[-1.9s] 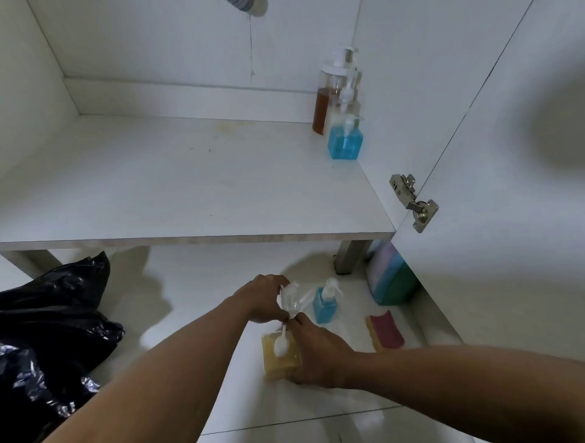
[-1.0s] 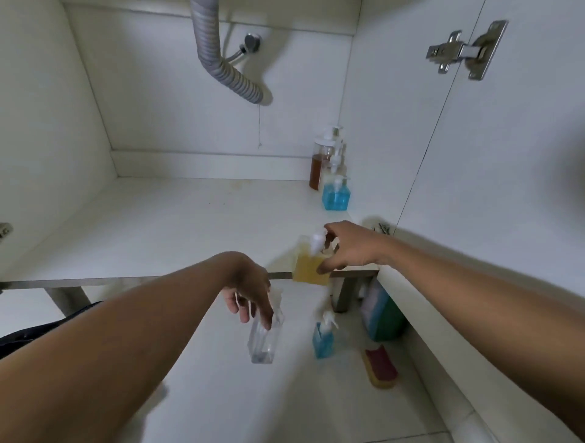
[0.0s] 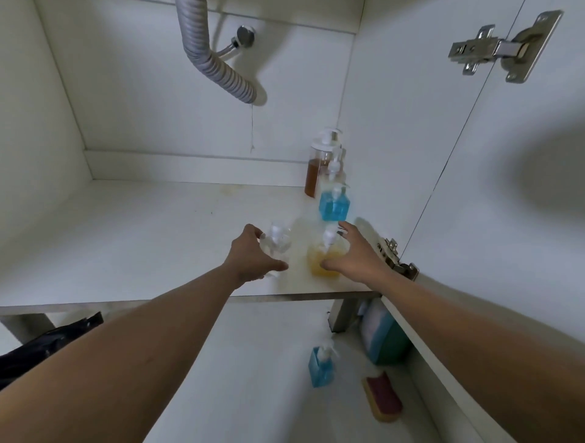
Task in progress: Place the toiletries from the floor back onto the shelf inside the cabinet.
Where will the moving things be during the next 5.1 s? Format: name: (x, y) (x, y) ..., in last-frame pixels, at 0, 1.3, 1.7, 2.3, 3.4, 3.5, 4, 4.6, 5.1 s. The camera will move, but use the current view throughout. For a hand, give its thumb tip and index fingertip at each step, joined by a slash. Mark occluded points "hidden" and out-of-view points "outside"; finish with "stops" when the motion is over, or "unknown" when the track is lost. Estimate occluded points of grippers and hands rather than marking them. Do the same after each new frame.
yellow soap pump bottle: (324, 257) (333, 220) (334, 218) hidden (332, 221) stops
clear pump bottle: (274, 247) (286, 236) (288, 239) (314, 250) (345, 231) (345, 232) (341, 229) (349, 225) (349, 225)
left hand: (291, 266)/(265, 239) (298, 249)/(272, 225) (300, 250)/(274, 230) (309, 265)/(296, 248) (313, 266)/(294, 253) (312, 266)/(294, 253) (312, 266)/(295, 255) (302, 271)/(293, 261) (295, 292)/(294, 274)
right hand: (318, 262)/(339, 223) (332, 225)/(343, 216) (339, 219)/(345, 211) (296, 235)/(314, 225) (354, 238)/(347, 214) (355, 242)/(346, 213) (351, 236)/(347, 214) (341, 273)/(342, 273) (323, 364)/(316, 335)

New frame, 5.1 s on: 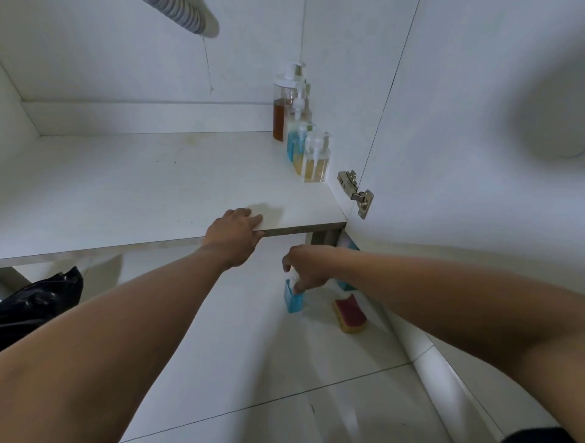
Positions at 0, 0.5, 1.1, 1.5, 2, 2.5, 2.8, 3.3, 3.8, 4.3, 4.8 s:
blue soap pump bottle: (293, 295) (296, 296) (310, 280) (319, 285) (319, 286) (319, 286) (319, 285) (307, 209) (291, 195) (297, 185) (315, 176)
pink and yellow sponge: (349, 313) (349, 313) (349, 313) (349, 313) (350, 314) (349, 326) (323, 325) (255, 213) (251, 210) (250, 205) (252, 202)
left hand: (261, 227)/(260, 212) (260, 226)/(259, 212) (282, 280)/(271, 252) (315, 321)/(316, 298) (350, 342)/(358, 308) (352, 327)/(349, 312) (327, 338)/(328, 312) (259, 221)/(251, 203) (250, 217)/(249, 205) (255, 210)/(248, 204) (254, 204)/(248, 202)
right hand: (291, 288)/(286, 266) (297, 284)/(294, 275) (315, 259)/(314, 261) (330, 258)/(323, 262) (326, 268)/(320, 264) (325, 269)/(323, 267) (327, 260)/(329, 263) (314, 175)/(321, 175) (274, 144)/(297, 160) (285, 197)/(310, 166) (299, 188)/(329, 165)

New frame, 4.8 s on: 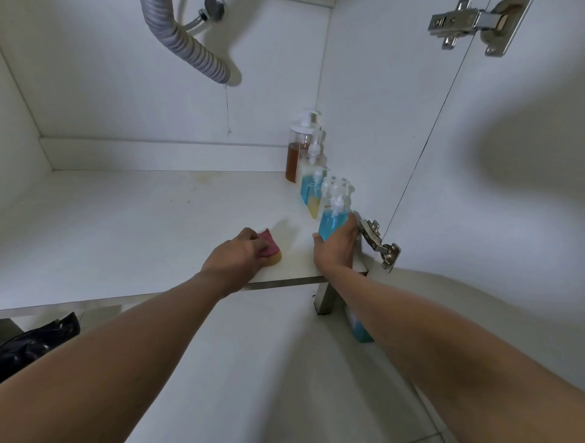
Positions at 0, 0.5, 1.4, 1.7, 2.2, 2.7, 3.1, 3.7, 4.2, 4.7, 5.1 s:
pink and yellow sponge: (269, 248) (268, 249) (271, 243) (271, 243) (272, 243) (269, 233) (273, 198) (278, 180) (276, 173) stops
left hand: (274, 253)/(266, 249) (276, 255)/(267, 252) (277, 248)/(270, 242) (278, 248)/(270, 243) (282, 248)/(269, 239) (254, 248)/(250, 233) (244, 218)/(237, 212) (246, 211)/(234, 206) (246, 212)/(233, 207) (242, 213)/(235, 212) (210, 251)/(214, 249)
right hand: (318, 235)/(348, 213) (330, 234)/(329, 210) (319, 233)/(336, 206) (305, 230)/(332, 215) (312, 226)/(321, 213) (262, 241)/(270, 241) (271, 201)/(278, 198) (285, 182)/(286, 176) (279, 182)/(277, 175) (274, 207)/(272, 206) (260, 248)/(259, 250)

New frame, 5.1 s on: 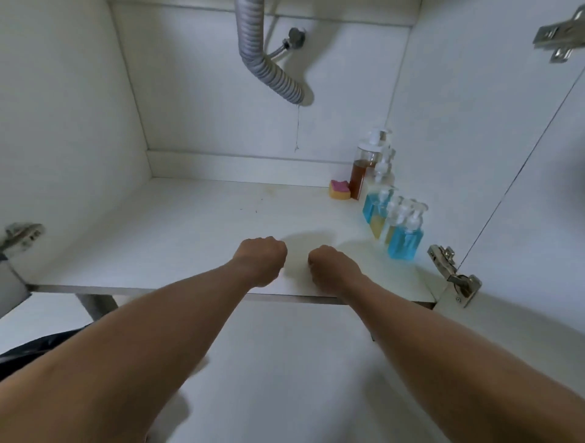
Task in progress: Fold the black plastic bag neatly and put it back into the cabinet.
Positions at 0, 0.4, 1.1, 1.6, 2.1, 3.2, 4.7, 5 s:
large black plastic bag: hidden hidden (109, 337) (79, 398) (26, 413) outside stops
left hand: (270, 259)/(273, 258) (170, 286)/(148, 292) outside outside outside outside outside outside
right hand: (317, 262)/(315, 263) (209, 272)/(201, 278) (63, 378)/(54, 379) outside/(6, 355) outside (20, 222)/(21, 207) outside outside

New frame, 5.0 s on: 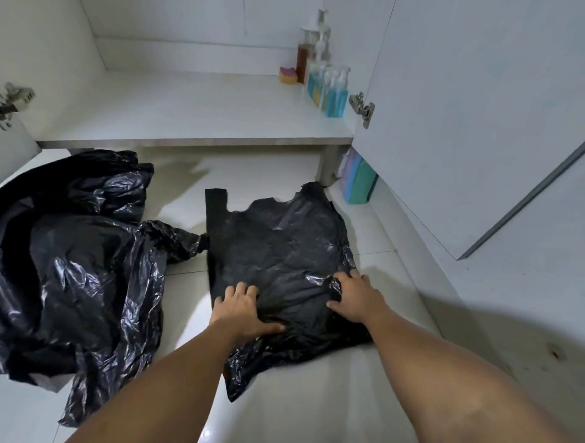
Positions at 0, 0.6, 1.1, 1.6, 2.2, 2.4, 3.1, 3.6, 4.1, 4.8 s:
black plastic bag: (282, 279) (282, 280) (287, 288) (291, 287) (234, 281) stops
crinkled black plastic bag: (105, 292) (105, 292) (105, 292) (105, 292) (132, 309) (117, 303) (143, 261) (205, 157) (289, 171) (298, 197)
left hand: (286, 323)/(256, 289) (276, 370)/(261, 289) (275, 369)/(256, 292) (282, 355)/(258, 295) (160, 224)/(150, 209) (123, 246)/(99, 230) (135, 203)/(122, 210) (158, 92)/(124, 70) (259, 152)/(233, 152) (247, 262)/(244, 254)
right hand: (326, 302)/(337, 275) (322, 349)/(321, 282) (375, 356)/(363, 302) (340, 319)/(337, 294) (204, 247)/(210, 252) (138, 254)/(161, 266) (155, 185)/(173, 201) (281, 81)/(251, 66) (378, 109)/(366, 113) (360, 258)/(360, 251)

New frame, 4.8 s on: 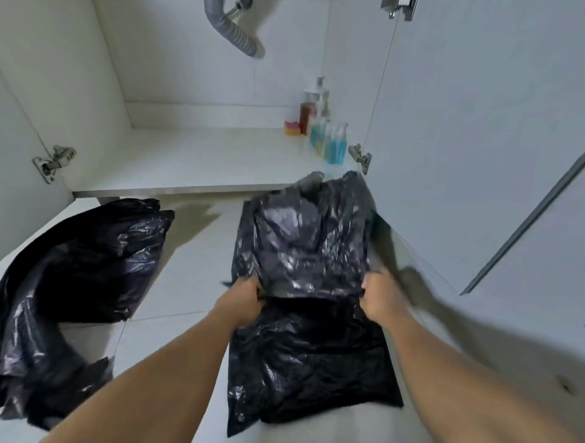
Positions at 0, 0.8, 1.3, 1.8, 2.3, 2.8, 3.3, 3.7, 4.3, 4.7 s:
crinkled black plastic bag: (306, 237) (306, 302) (299, 297) (301, 306) (300, 314) (300, 313) (299, 306) (305, 312) (304, 313) (300, 301)
left hand: (259, 300)/(256, 292) (301, 395)/(264, 353) (252, 383)/(252, 372) (282, 369)/(255, 381) (303, 341)/(285, 319) (313, 334)/(292, 300) stops
right hand: (367, 294)/(366, 288) (380, 336)/(386, 322) (368, 346)/(367, 337) (366, 348)/(381, 318) (334, 321)/(336, 304) (313, 286)/(313, 281) (320, 229)/(319, 218) (241, 262)/(238, 256) (223, 267)/(222, 254) (264, 245)/(265, 243)

